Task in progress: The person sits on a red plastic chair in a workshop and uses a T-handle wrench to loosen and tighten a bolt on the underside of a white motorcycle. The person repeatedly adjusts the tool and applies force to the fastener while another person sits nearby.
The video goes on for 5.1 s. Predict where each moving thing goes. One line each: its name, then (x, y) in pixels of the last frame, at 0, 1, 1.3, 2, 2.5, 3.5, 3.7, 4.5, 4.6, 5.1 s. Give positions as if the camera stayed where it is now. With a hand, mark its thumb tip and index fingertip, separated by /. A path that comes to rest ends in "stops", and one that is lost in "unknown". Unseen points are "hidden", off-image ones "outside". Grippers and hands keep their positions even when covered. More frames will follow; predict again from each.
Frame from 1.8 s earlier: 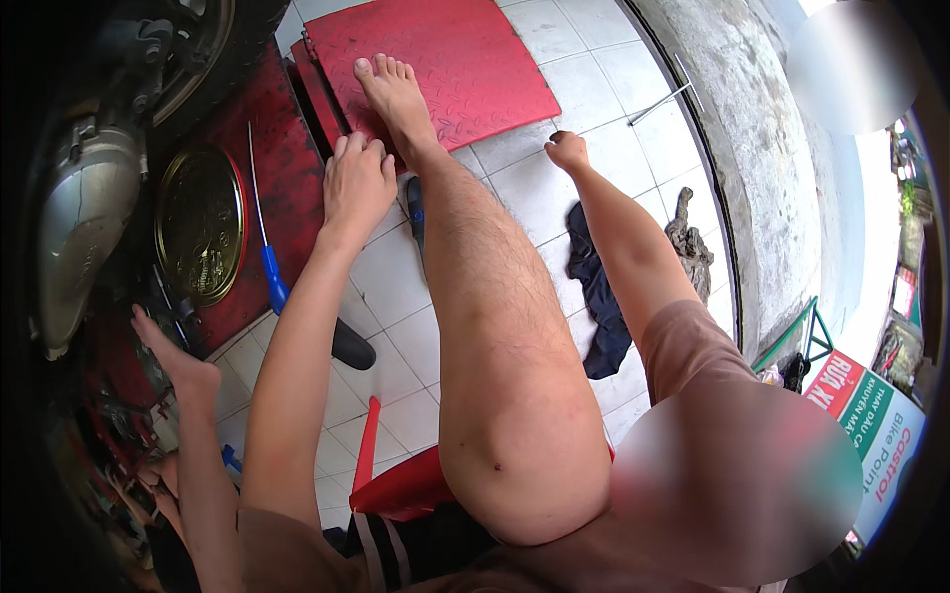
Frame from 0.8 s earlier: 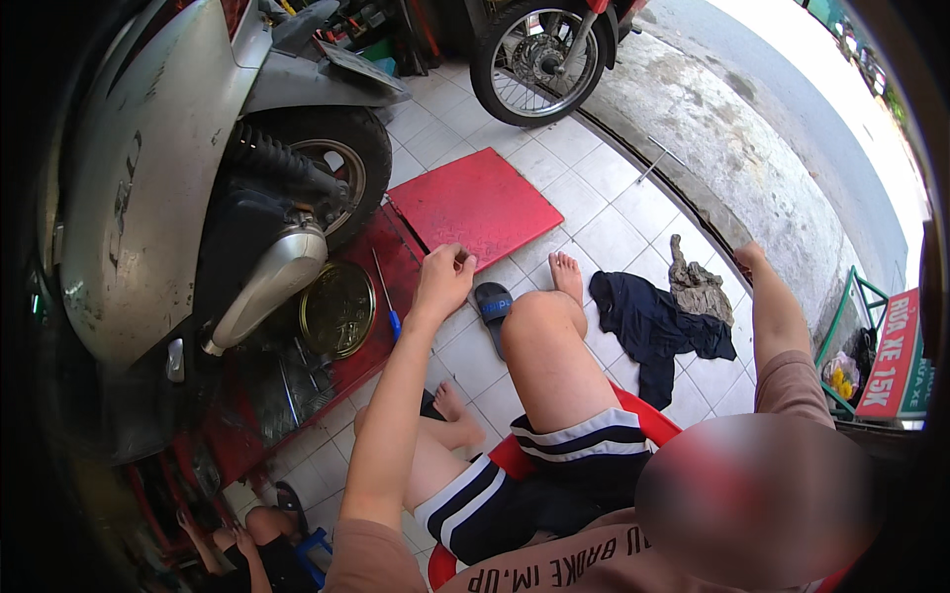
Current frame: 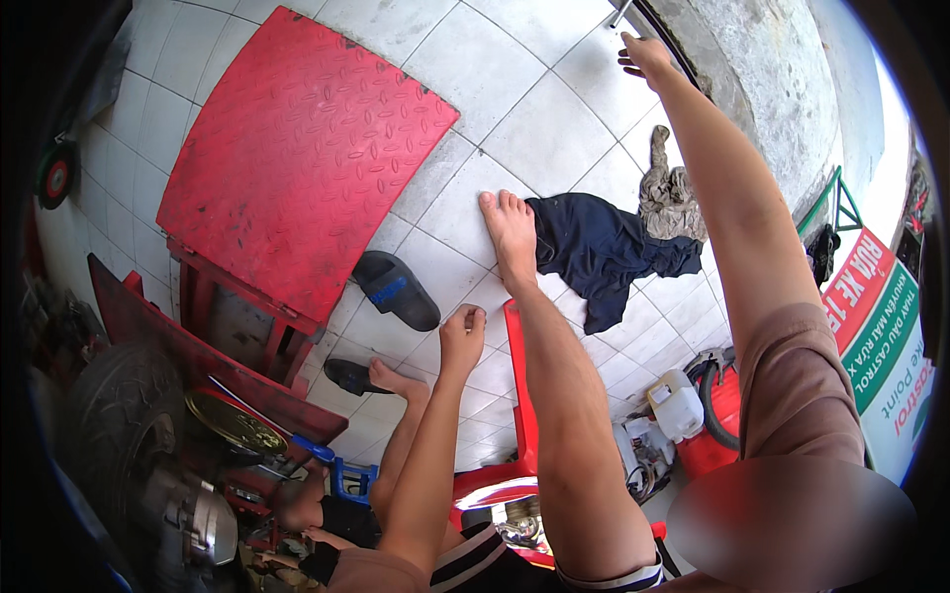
metal T-handle wrench: (622, 12) (574, 212) (451, 519) outside (308, 542) (294, 534) (293, 532) (295, 551) (295, 553) (290, 539)
left hand: (479, 310)/(481, 314) (440, 396)/(431, 372) (417, 492)/(401, 483) outside/(450, 591) (392, 583)/(383, 561) (384, 578)/(372, 562) (387, 577)/(375, 564) (364, 558)/(372, 538) (353, 561)/(368, 548) (347, 552)/(360, 529)
right hand: (621, 34)/(620, 47) (691, 322)/(681, 311) (542, 571)/(550, 557) outside (320, 543)/(307, 510) (306, 530)/(312, 508) (302, 527)/(308, 503) (350, 565)/(356, 557) (348, 564)/(352, 555) (328, 543)/(330, 539)

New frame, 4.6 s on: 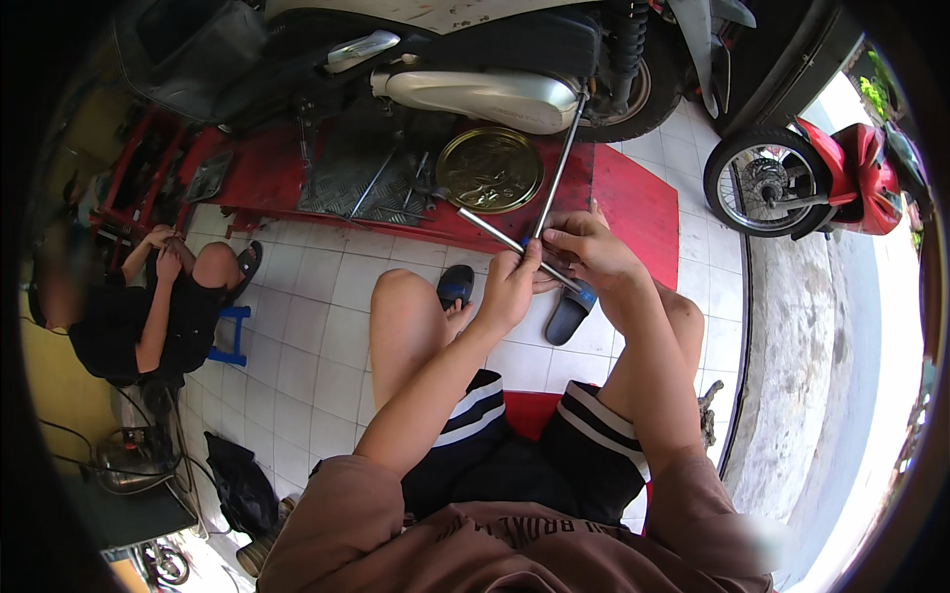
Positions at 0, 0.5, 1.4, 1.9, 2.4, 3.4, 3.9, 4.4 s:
left hand: (530, 238)/(556, 258) (520, 236)/(541, 259) (523, 262)/(499, 268) (608, 265)/(599, 281) (531, 249)/(514, 217) (569, 265)/(565, 227) (581, 300)/(586, 245) (583, 305)/(604, 251)
right hand: (544, 228)/(537, 238) (532, 216)/(525, 222) (566, 230)/(547, 215) (578, 205)/(561, 209) (560, 201)/(548, 204) (563, 200)/(552, 203) (579, 190)/(565, 193) (581, 187)/(564, 190)

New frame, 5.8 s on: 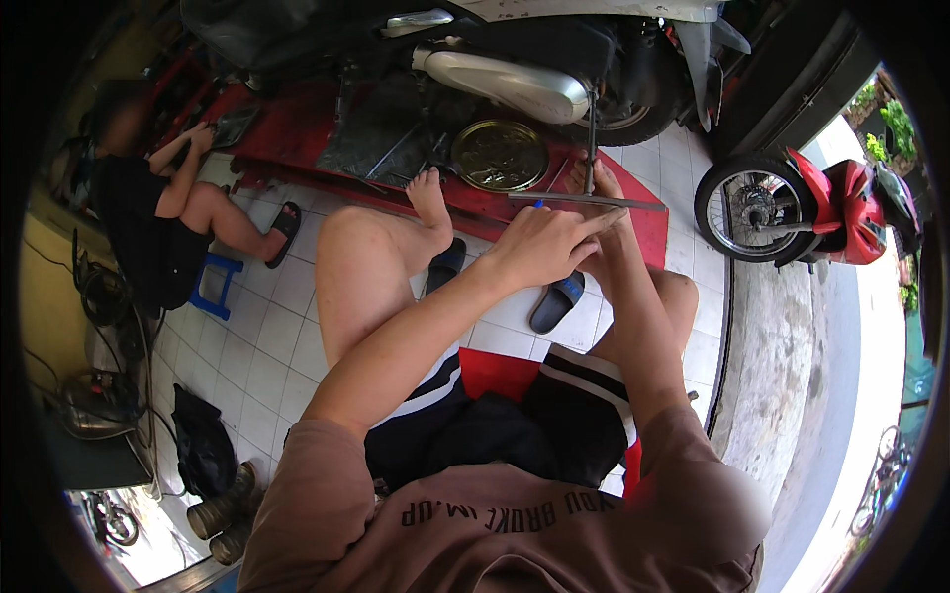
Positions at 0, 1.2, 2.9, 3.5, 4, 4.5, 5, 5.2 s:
metal T-handle wrench: (591, 154) (623, 179) (606, 177) (578, 166) (573, 164) (576, 161) (564, 154) (574, 146)
left hand: (592, 246)/(617, 207) (585, 111)/(586, 93) (592, 103)/(586, 95) (572, 130)/(574, 154) (582, 142)/(579, 161) (589, 148)/(568, 165) (578, 129)/(569, 151) (561, 111)/(550, 131)
right hand: (598, 156)/(581, 157) (608, 180)/(614, 202) (591, 175)/(595, 193) (580, 173)/(578, 193) (571, 169)/(566, 189) (569, 170)/(561, 194) (548, 187)/(540, 190) (546, 179)/(536, 185)

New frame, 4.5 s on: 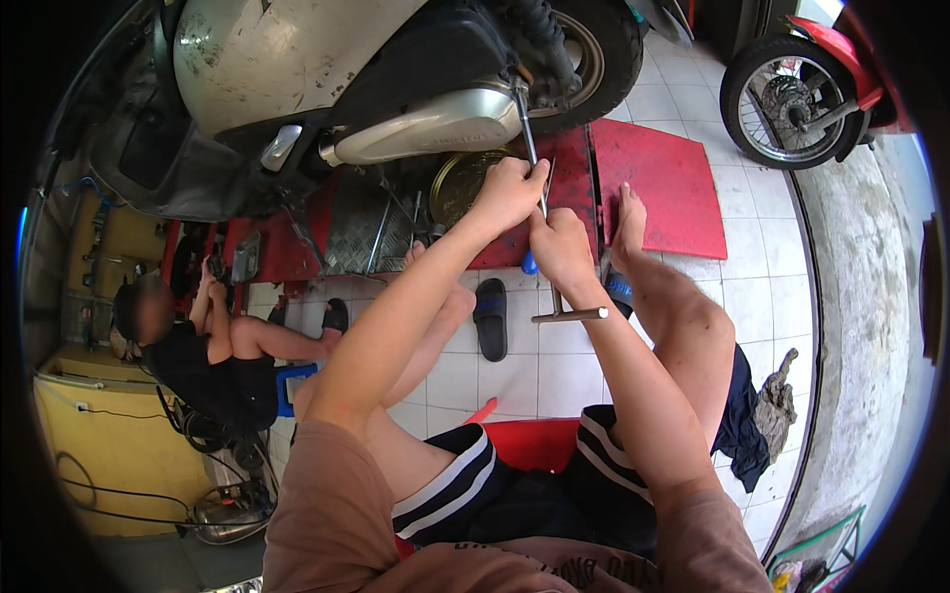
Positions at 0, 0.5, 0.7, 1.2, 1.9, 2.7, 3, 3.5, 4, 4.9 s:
metal T-handle wrench: (537, 185) (506, 197) (505, 191) (502, 199) (483, 206) (493, 219) (495, 206) (504, 202) stops
left hand: (544, 161)/(533, 190) (516, 147)/(520, 179) (472, 150)/(478, 176) (472, 305)/(458, 297) (517, 336)/(489, 284) (520, 312)/(515, 307) (517, 330)/(490, 261) (528, 346)/(492, 293) (514, 334)/(479, 283) (538, 359)/(531, 322)
right hand: (528, 207)/(538, 234) (492, 264)/(489, 268) (487, 254)/(483, 263) (512, 219)/(503, 227) (530, 197)/(492, 196) (512, 239)/(495, 234) (524, 221)/(513, 230) (527, 219)/(508, 214) (540, 211)/(522, 207) (524, 215)/(499, 207)

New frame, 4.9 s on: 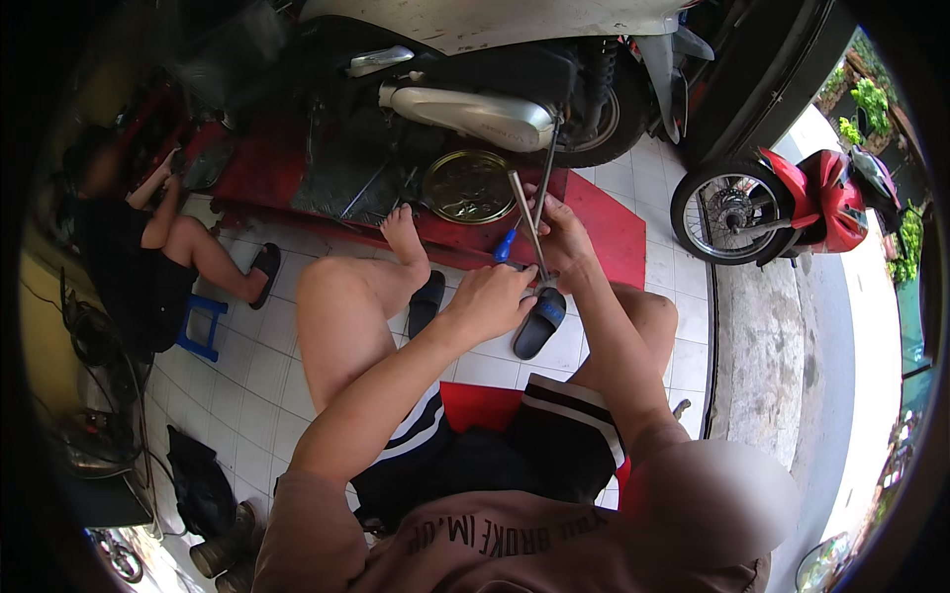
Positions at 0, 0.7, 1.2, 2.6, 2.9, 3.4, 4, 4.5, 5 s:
metal T-handle wrench: (543, 181) (552, 184) (590, 219) (604, 219) (586, 215) (554, 224) (530, 244) (495, 233) (327, 188)
left hand: (531, 300)/(530, 272) (491, 243)/(481, 224) (529, 144)/(521, 129) (481, 217)/(484, 224) (500, 185)/(499, 199) (553, 290)/(528, 271) (534, 313)/(519, 303) (509, 281)/(509, 276) (316, 214)/(319, 227)
right hand: (548, 196)/(525, 187) (555, 191)/(538, 182) (591, 204)/(587, 214) (607, 206)/(600, 211) (582, 208)/(574, 214) (574, 220)/(537, 227) (548, 229)/(518, 246) (515, 225)/(498, 236) (338, 177)/(334, 183)

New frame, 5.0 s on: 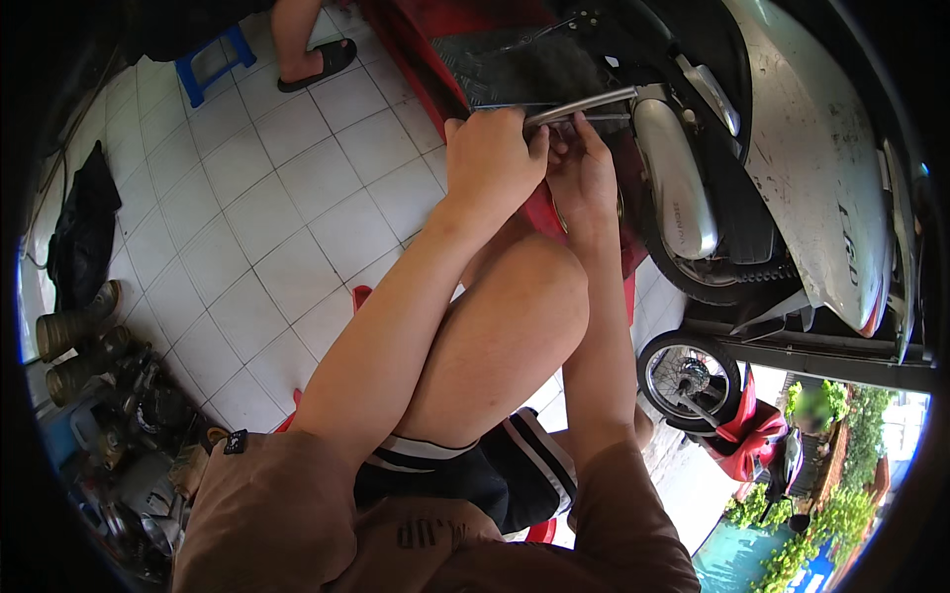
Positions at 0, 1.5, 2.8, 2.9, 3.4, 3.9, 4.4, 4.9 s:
metal T-handle wrench: (572, 119) (567, 101) (574, 99) stops
left hand: (549, 135)/(526, 142) (548, 107)/(535, 142) (539, 113)/(544, 91) (525, 128)/(525, 107) (546, 151)/(554, 152) (509, 95)/(507, 103) (520, 100)/(529, 102) (528, 153)/(538, 144)
right hand: (578, 116)/(568, 115) (578, 92)/(572, 91) (574, 94)/(568, 93) (577, 94)/(570, 93) (584, 94)/(581, 91) (565, 96)/(558, 91) (572, 95)/(566, 92) (584, 92)/(578, 89)

